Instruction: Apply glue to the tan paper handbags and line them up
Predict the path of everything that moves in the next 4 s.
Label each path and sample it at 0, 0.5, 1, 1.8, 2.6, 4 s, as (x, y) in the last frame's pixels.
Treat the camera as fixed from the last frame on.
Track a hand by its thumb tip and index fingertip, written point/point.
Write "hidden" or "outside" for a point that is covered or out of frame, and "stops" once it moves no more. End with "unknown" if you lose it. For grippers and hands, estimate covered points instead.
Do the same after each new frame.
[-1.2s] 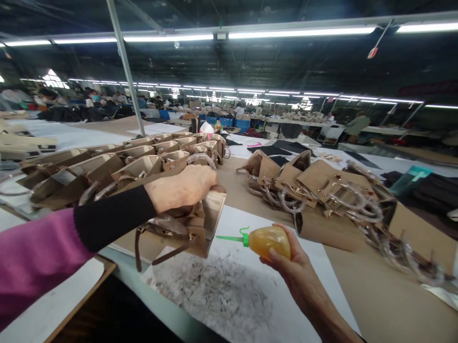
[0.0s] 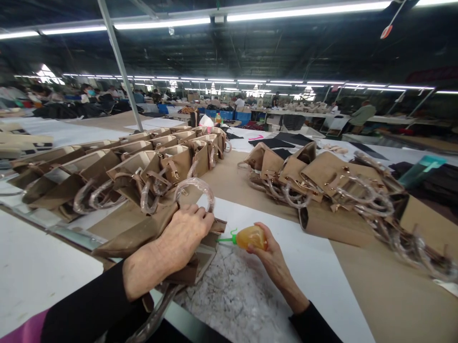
glue bottle with green nozzle: (250, 238) (252, 245) (250, 253) (250, 275) (250, 284) (251, 295)
tan handbag with wrapped handles: (165, 240) (165, 258) (165, 266) (163, 270) (167, 269) (165, 266)
left hand: (198, 230)/(204, 228) (193, 247)/(199, 243) (191, 258)/(197, 252) (188, 265)/(195, 259) (187, 269)/(194, 263) (189, 271)/(195, 264)
right hand: (250, 243)/(255, 225) (252, 248)/(257, 231) (251, 255)/(254, 239) (252, 279)/(251, 255) (254, 287)/(253, 265) (253, 298)/(256, 272)

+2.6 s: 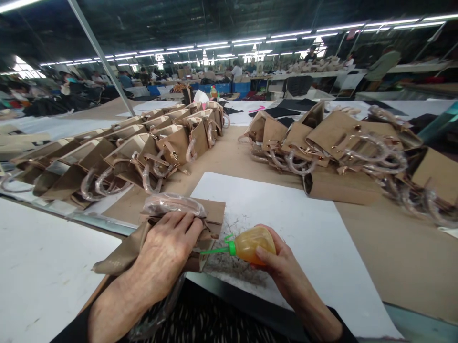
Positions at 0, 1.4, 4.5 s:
tan handbag with wrapped handles: (172, 238) (169, 236) outside
left hand: (190, 237)/(198, 232) (192, 238)/(198, 232) outside

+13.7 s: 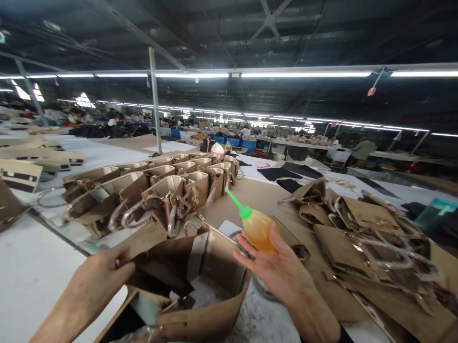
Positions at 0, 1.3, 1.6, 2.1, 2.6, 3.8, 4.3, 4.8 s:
glue bottle with green nozzle: (258, 229) (251, 234) (267, 241) (289, 251) (313, 262) (293, 259) (301, 247) (300, 246)
tan handbag with wrapped handles: (192, 284) (201, 271) (198, 235) (191, 230) (195, 282) (195, 292) (198, 279) (204, 273)
left hand: (123, 267)/(123, 271) (199, 246)/(200, 248) (194, 246)/(197, 239) (205, 226)/(202, 225) (220, 247)/(222, 246) (219, 259)/(223, 256) (223, 239)/(228, 239) (225, 237)/(233, 235)
right hand: (273, 222)/(256, 224) (265, 227)/(247, 228) unknown

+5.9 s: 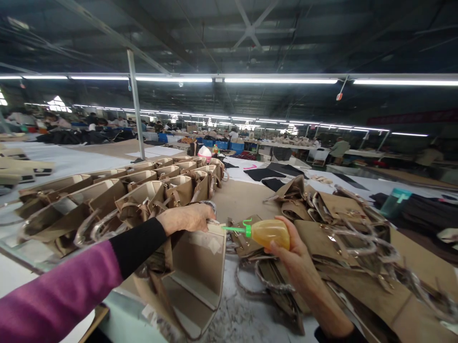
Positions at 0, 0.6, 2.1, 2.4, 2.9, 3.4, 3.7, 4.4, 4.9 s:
glue bottle with green nozzle: (270, 233) (266, 239) (257, 281) (254, 289) (248, 305) (251, 301) (249, 288) (244, 300) (243, 314)
tan handbag with wrapped handles: hidden (185, 269) (191, 272) (192, 276) (186, 288) (161, 328) (159, 329) (157, 339) outside
right hand: (270, 240)/(276, 220) (265, 245)/(273, 224) (255, 289)/(258, 262) (253, 298)/(256, 269) (247, 314)/(249, 282) (252, 309)/(256, 280) (249, 294)/(255, 270) (244, 302)/(248, 279) (243, 317)/(247, 292)

